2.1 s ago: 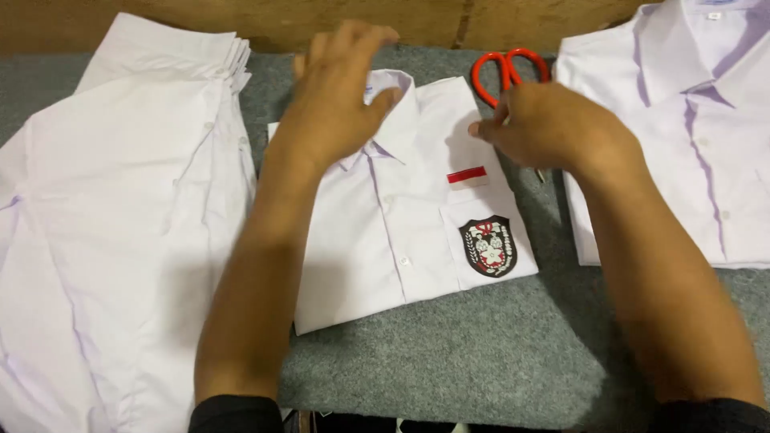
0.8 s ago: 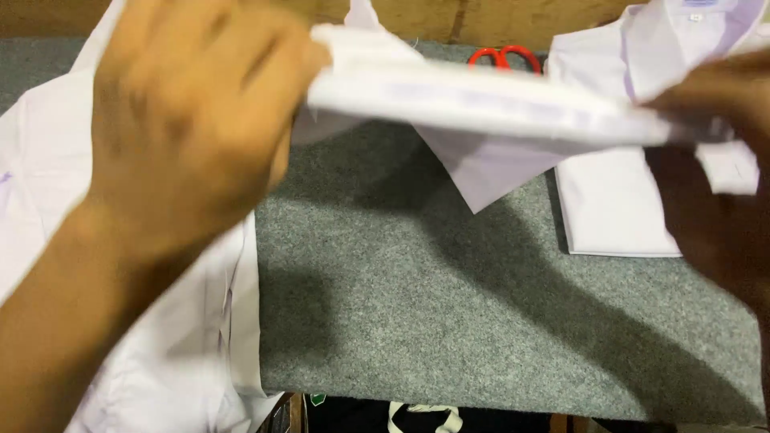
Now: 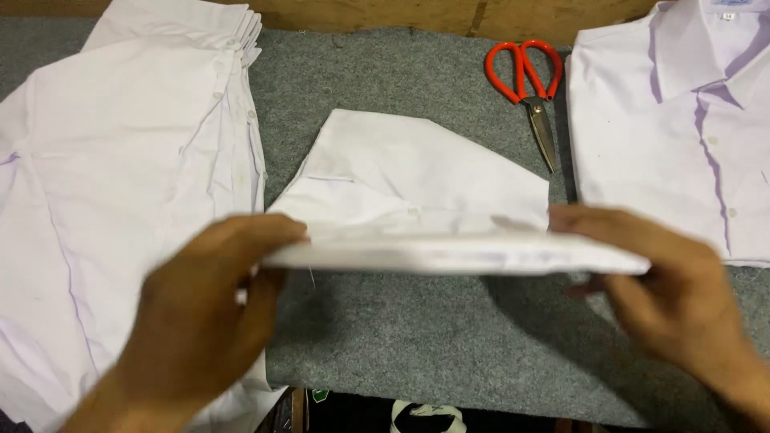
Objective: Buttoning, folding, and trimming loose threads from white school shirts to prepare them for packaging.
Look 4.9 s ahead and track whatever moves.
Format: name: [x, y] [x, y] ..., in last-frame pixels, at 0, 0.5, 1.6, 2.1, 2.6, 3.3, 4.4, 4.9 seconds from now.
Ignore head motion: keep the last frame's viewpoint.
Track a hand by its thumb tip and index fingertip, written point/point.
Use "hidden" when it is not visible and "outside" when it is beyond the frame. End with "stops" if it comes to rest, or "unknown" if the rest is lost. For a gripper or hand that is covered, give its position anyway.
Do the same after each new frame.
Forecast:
folded white school shirt: [427, 223] [481, 23] [420, 204] stops
left hand: [270, 259]/[299, 233] [262, 54]/[283, 29] [298, 285]/[315, 273] [373, 411]/[348, 333] [426, 370]/[421, 355] [473, 204]/[483, 187] [509, 215]/[512, 199] [507, 207]/[503, 211]
right hand: [592, 254]/[558, 230] [669, 116]/[639, 57] [551, 242]/[536, 217] [564, 138]/[551, 128] [503, 192]/[497, 196] [529, 208]/[511, 195] [530, 216]/[525, 220] [542, 165]/[533, 169]

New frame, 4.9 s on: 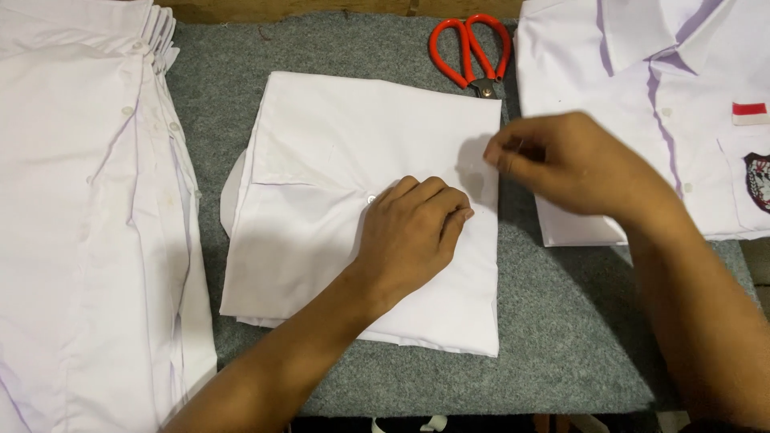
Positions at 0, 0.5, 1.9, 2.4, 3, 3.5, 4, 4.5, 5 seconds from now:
red-handled scissors: [482, 88] [467, 73] [572, 343] [550, 341] [591, 330] [554, 285] [555, 277] [552, 274] [550, 269]
left hand: [463, 208]/[460, 213] [451, 209]/[450, 215] [455, 210]/[452, 213] [454, 203]/[451, 208] [458, 209]/[456, 215] [452, 208]/[466, 209] [442, 211]/[465, 210] [441, 202]/[467, 210] [448, 201]/[469, 209]
right hand: [495, 160]/[488, 164] [456, 60]/[477, 63] outside/[574, 416] [573, 406]/[584, 342] [599, 380]/[609, 311] [561, 322]/[574, 266] [563, 316]/[571, 264] [559, 311]/[571, 259] [557, 304]/[569, 257]

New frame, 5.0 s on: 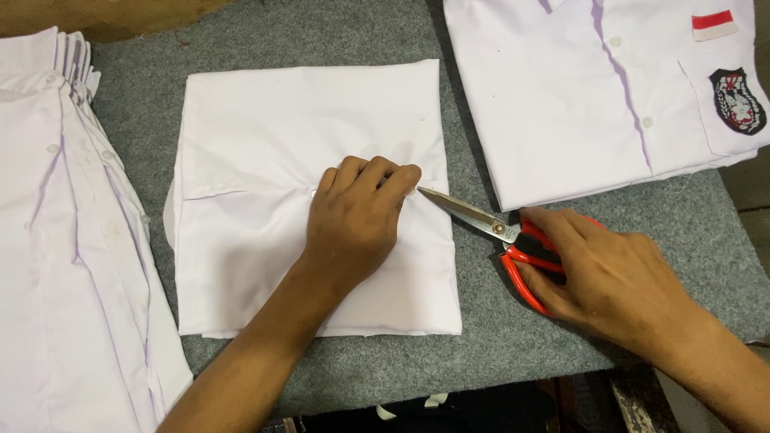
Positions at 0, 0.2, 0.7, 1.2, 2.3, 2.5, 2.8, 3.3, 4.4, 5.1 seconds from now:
red-handled scissors: [508, 233] [506, 235] [504, 235] [503, 236] [510, 237] [536, 223] [585, 225] [672, 248] [706, 258] outside
left hand: [382, 183]/[406, 188] [385, 184]/[408, 187] [389, 183]/[409, 186] [386, 183]/[407, 186] [385, 184]/[407, 185] [379, 181]/[391, 183] [364, 169]/[370, 172] [581, 420]/[590, 394] [464, 188]/[462, 194] [665, 420]/[676, 332]
right hand: [517, 269]/[526, 218] [520, 272]/[525, 216] [519, 272]/[520, 215] [518, 270]/[519, 216] [519, 274]/[523, 220] [544, 266]/[554, 207] [593, 268]/[605, 210] [659, 286]/[683, 231] [689, 297]/[718, 248] [756, 310]/outside

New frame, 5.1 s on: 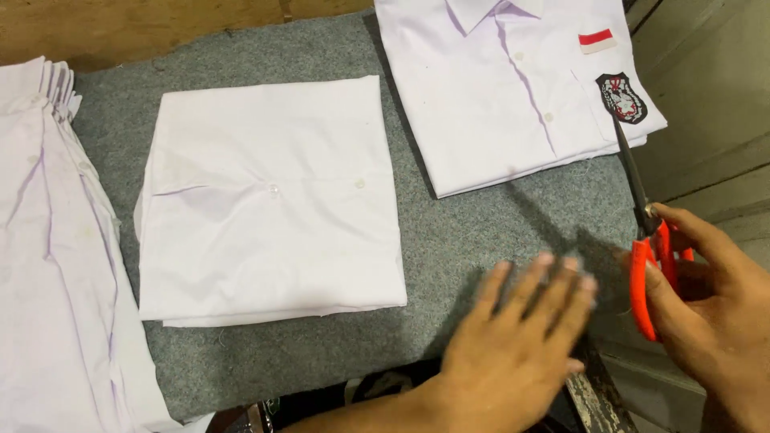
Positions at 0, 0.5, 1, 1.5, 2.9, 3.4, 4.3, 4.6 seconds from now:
red-handled scissors: [647, 223] [630, 248] [537, 250] [472, 249] [472, 249] [472, 249] hidden hidden
left hand: [584, 362]/[580, 281] [545, 322]/[522, 257] [316, 358]/[323, 303] [199, 218]/[205, 192] [159, 194]/[142, 182] [143, 186]/[132, 180] [132, 212]/[152, 216] [141, 218]/[155, 226]
right hand: [643, 259]/[659, 210] [624, 287]/[638, 235] [580, 275]/[542, 234] [321, 216]/[299, 192] [222, 83]/[230, 82] [237, 60]/[236, 48] [148, 162]/[149, 166] [162, 167]/[165, 168]

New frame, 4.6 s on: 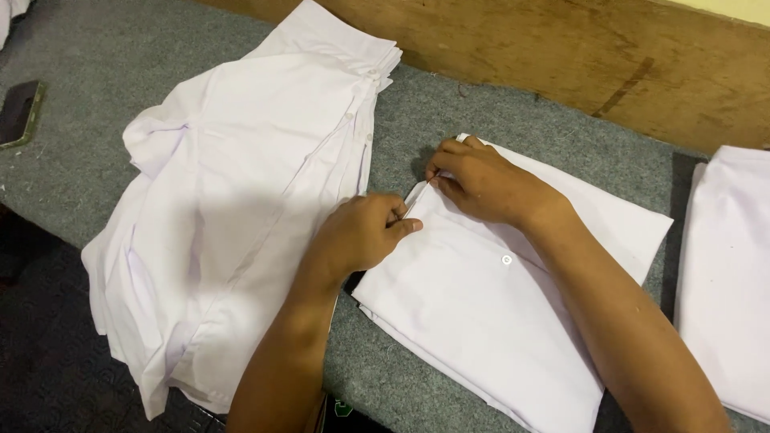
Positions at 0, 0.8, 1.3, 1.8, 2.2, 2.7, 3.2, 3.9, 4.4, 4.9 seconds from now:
left hand: [409, 222]/[404, 229] [395, 261]/[381, 258] [371, 283]/[367, 274] [366, 298]/[363, 287] [401, 244]/[393, 196] [442, 177]/[445, 178] [409, 145]/[407, 143] [429, 182]/[436, 183] [435, 185]/[437, 185] [428, 181]/[431, 187]
right hand: [436, 185]/[432, 184] [437, 178]/[433, 172] [439, 178]/[434, 172] [438, 177]/[433, 172] [474, 146]/[466, 137] [466, 160]/[457, 153] stops

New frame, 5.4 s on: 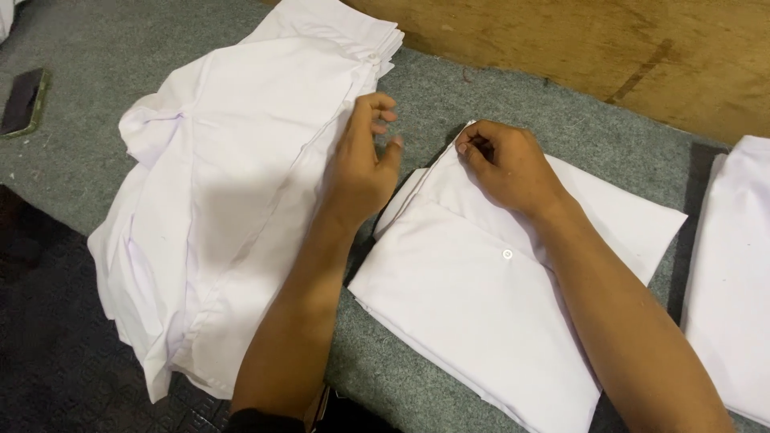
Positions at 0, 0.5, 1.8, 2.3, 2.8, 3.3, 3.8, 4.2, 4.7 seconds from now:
folded white school shirt: [505, 271] [513, 269] [507, 271] [507, 271] [507, 271] [481, 286] [551, 252] [526, 248] [526, 257]
left hand: [391, 147]/[396, 111] [426, 172]/[422, 179] [440, 186]/[435, 155] [387, 150]/[407, 112] [389, 138]/[390, 107] [365, 106]/[393, 100] [420, 151]/[455, 164] [431, 186]/[417, 130] [430, 175]/[421, 121]
right hand: [465, 151]/[460, 146] [469, 152]/[463, 146] [506, 134]/[515, 131] [417, 228]/[436, 181] [373, 346]/[392, 264] [447, 331]/[427, 300] [678, 222]/[668, 212] [622, 238]/[662, 201] [660, 312]/[690, 266]

